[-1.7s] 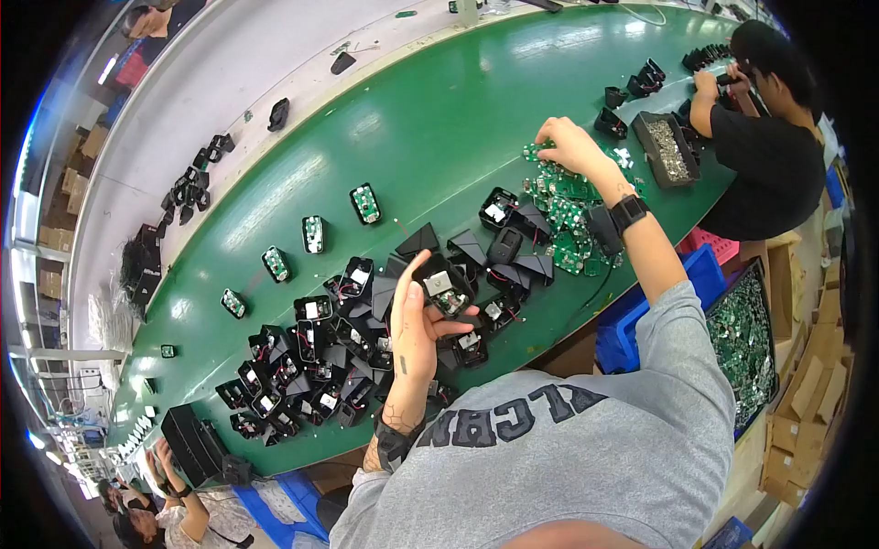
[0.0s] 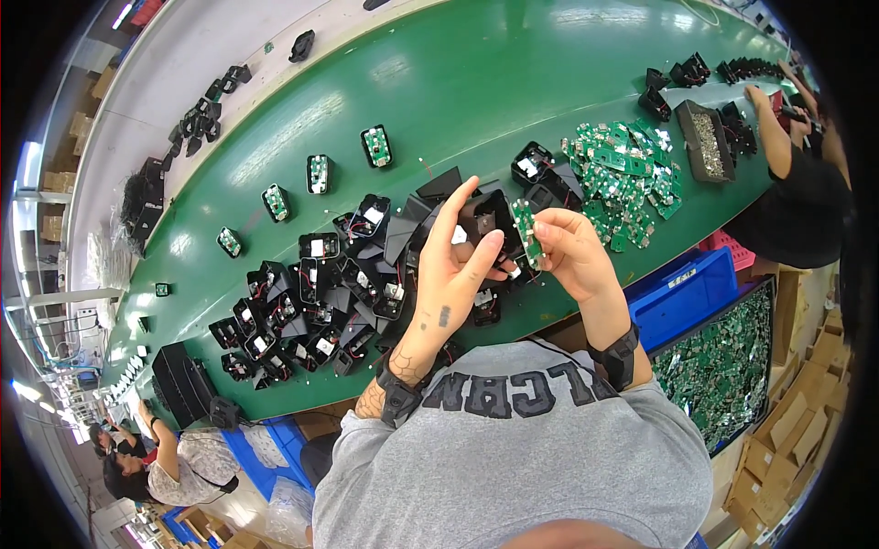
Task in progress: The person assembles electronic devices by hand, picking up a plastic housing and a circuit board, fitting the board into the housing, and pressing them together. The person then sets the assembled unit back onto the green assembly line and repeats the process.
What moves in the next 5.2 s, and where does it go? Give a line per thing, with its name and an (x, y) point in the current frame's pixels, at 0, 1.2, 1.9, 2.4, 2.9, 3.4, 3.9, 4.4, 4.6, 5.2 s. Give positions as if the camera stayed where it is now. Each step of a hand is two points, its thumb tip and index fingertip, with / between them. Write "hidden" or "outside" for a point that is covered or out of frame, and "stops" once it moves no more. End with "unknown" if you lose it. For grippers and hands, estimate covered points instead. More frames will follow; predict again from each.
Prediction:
black plastic housing: (488, 224) (482, 218) (471, 229) (465, 232) (473, 225) (458, 229) (459, 235) (462, 232) (450, 245) (467, 272)
green circuit board: (526, 233) (518, 249) (517, 246) (512, 232) (518, 243) (498, 207) (498, 207) (512, 224) (498, 218) (511, 235)
left hand: (499, 236)/(470, 182) (484, 226)/(467, 183) (505, 242)/(475, 205) (505, 233)/(463, 205) (510, 239)/(474, 201) (497, 229)/(453, 197) (495, 227)/(448, 201) (501, 235)/(466, 206) (488, 235)/(445, 214) (500, 258)/(475, 248)
right hand: (540, 223)/(530, 224) (527, 245)/(523, 222) (532, 263)/(519, 241) (528, 240)/(537, 233) (527, 242)/(531, 236) (514, 234)/(515, 224) (513, 226)/(518, 218) (515, 240)/(518, 236) (512, 245)/(517, 240) (512, 256)/(518, 253)

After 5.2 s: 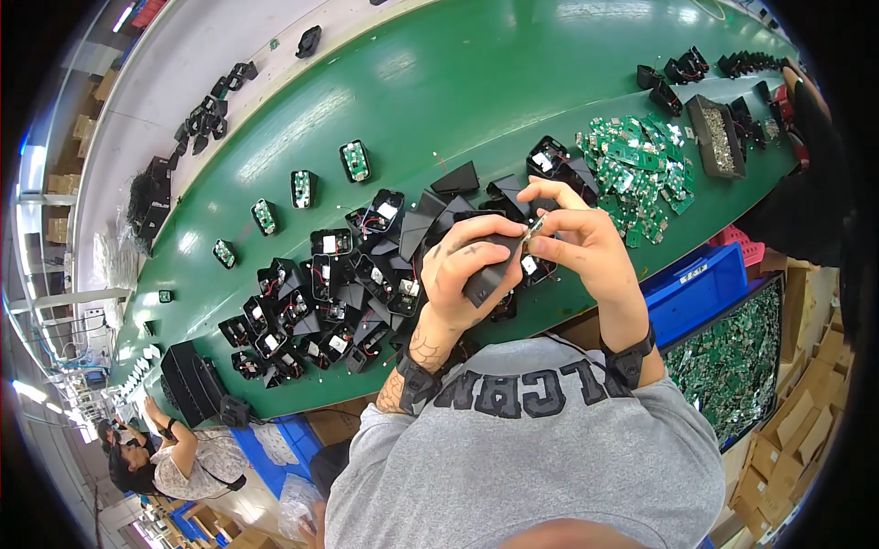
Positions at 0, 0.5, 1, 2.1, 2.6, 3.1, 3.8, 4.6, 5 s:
black plastic housing: (488, 268) (482, 239) (483, 230) (504, 244) (496, 248) (508, 265) (498, 256) (503, 234) (516, 228)
green circuit board: (532, 231) (517, 216) (496, 219) (522, 237) (513, 239) (528, 258) (516, 249) (520, 244) (521, 231)
left hand: (520, 254)/(497, 243) (513, 235)/(475, 202) (499, 227)/(479, 193) (506, 257)/(505, 208) (507, 261)/(497, 211) (520, 284)/(513, 223) (519, 285)/(514, 221) (509, 245)/(506, 191) (524, 255)/(502, 189)
right hand: (531, 252)/(537, 249) (532, 237)/(533, 230) (524, 238)/(530, 231) (528, 252)/(535, 246) (517, 254)/(520, 223) (534, 271)/(531, 243) (533, 256)/(535, 243) (533, 249)/(535, 237) (535, 246)/(547, 230)

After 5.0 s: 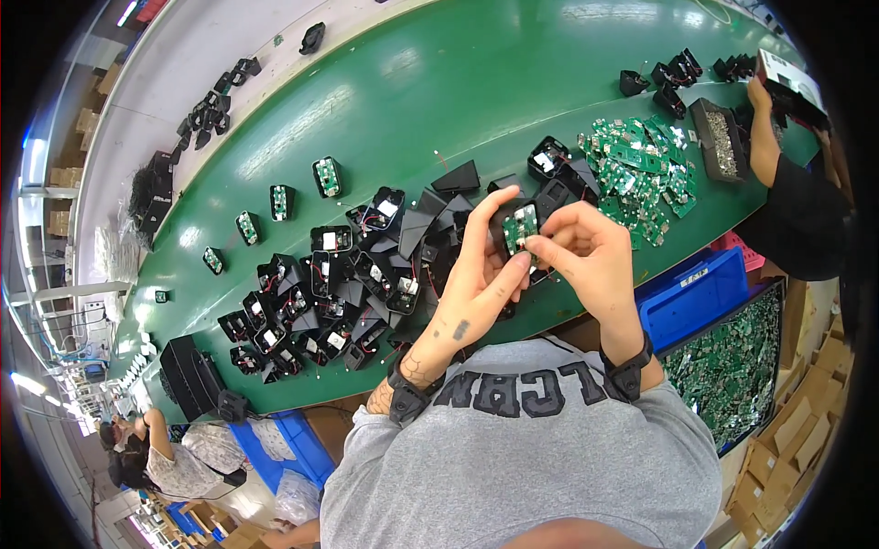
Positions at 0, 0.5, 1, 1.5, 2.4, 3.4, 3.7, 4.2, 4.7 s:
black plastic housing: (515, 228) (543, 245) (475, 150) (373, 149) stops
green circuit board: (521, 231) (542, 250) (468, 144) (443, 143) (381, 142) stops
black plastic housing: (633, 84) (633, 84) (633, 84) (607, 82) (504, 225) (508, 241) (511, 232) (518, 242) (518, 241)
green circuit board: hidden hidden hidden hidden (638, 135) (562, 215) (541, 231) (527, 238) (528, 239)
left hand: (524, 255)/(504, 189) (535, 268)/(531, 213) (460, 166)/(460, 126) (439, 161)/(396, 110) (502, 252)/(480, 193) (518, 266)/(502, 208) (529, 263)/(504, 205) (524, 248)/(519, 214) (525, 249)/(523, 222)
right hand: (536, 246)/(548, 231) (531, 263)/(517, 205) (576, 156)/(572, 115) (606, 82)/(612, 78) (636, 149)/(641, 130) (568, 225)/(537, 211) (555, 233)/(545, 210) (550, 242)/(555, 221) (538, 253)/(547, 239)

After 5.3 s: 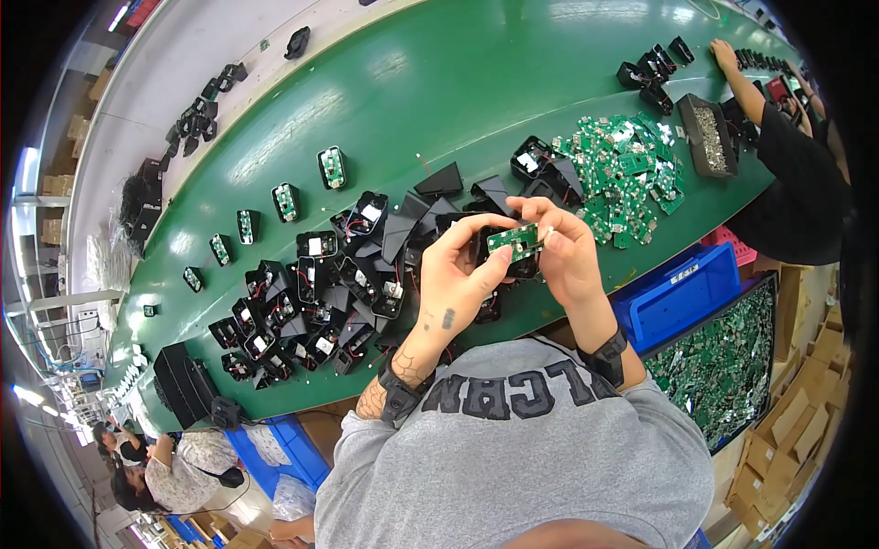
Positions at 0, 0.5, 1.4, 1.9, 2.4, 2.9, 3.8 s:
black plastic housing: (500, 247) (501, 246) (499, 252) (489, 255) (489, 264) (489, 248) (496, 226)
left hand: (511, 251)/(510, 223) (508, 251)/(506, 219) (505, 256)/(501, 223) (504, 262)/(503, 228) (505, 265)/(510, 236) (517, 271)/(487, 216) (497, 241)/(493, 195)
right hand: (549, 231)/(543, 239) (555, 252)/(546, 251) (534, 260)/(538, 250) (531, 264)/(537, 249) (526, 262)/(529, 246) (536, 257)/(534, 241) (524, 248)/(528, 228)

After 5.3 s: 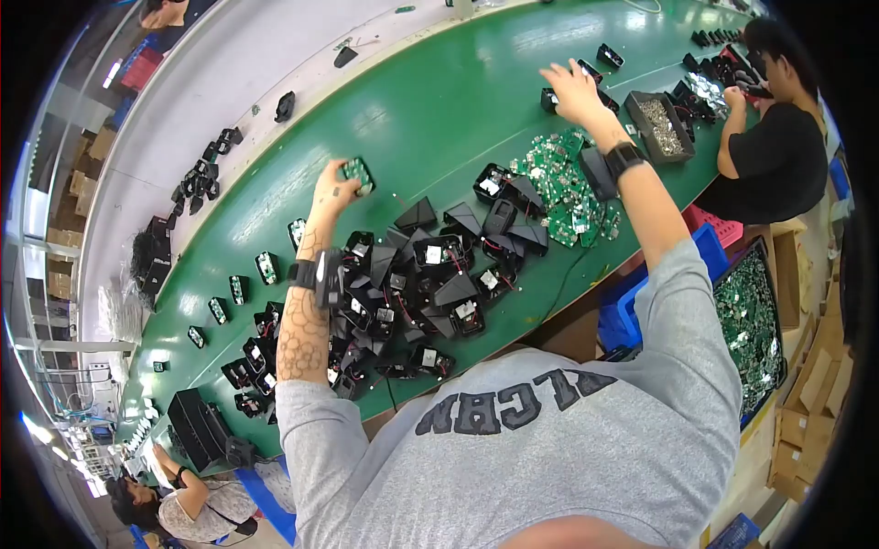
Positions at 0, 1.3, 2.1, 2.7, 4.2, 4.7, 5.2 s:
black plastic housing: (356, 177) (316, 219) stops
green circuit board: (357, 174) (315, 218) stops
black plastic housing: (552, 100) (421, 256) (426, 234) (434, 242) (432, 247) (428, 257) (438, 266)
green circuit board: hidden (586, 148) (495, 246) (466, 251) (461, 253) (467, 261) hidden
left hand: (353, 191)/(346, 170) (450, 281)/(425, 236) (466, 257)/(429, 212) (470, 256)/(447, 220) (468, 260)/(445, 230) (467, 264)/(440, 235) (480, 283)/(463, 249)
right hand: (552, 94)/(536, 70) (581, 145)/(583, 137) (513, 250)/(508, 244) (494, 269)/(494, 254) (488, 275)/(472, 261) (485, 270)/(490, 258) (489, 275)/(493, 264)

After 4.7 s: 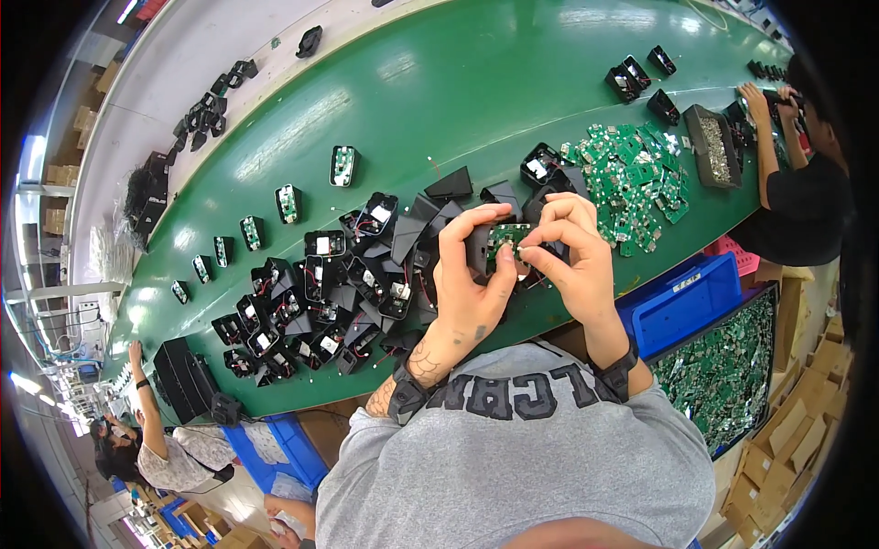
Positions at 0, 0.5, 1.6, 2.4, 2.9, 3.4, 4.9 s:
black plastic housing: (494, 246) (507, 261) (503, 236) (509, 228) (514, 232) (517, 235) (513, 239)
green circuit board: (508, 243) hidden (532, 232) (521, 231) (523, 235) (519, 236) (531, 240)
left hand: (508, 247)/(485, 209) (516, 269)/(513, 231) (514, 254)/(508, 204) (514, 252)/(505, 195) (515, 252)/(505, 191) (520, 250)/(508, 189) (515, 245)/(515, 198)
right hand: (525, 257)/(533, 244) (527, 262)/(534, 251) (548, 233)/(538, 232) (542, 241)/(549, 234) (547, 244)/(554, 239) (540, 247)/(546, 235) (545, 254)/(546, 238)

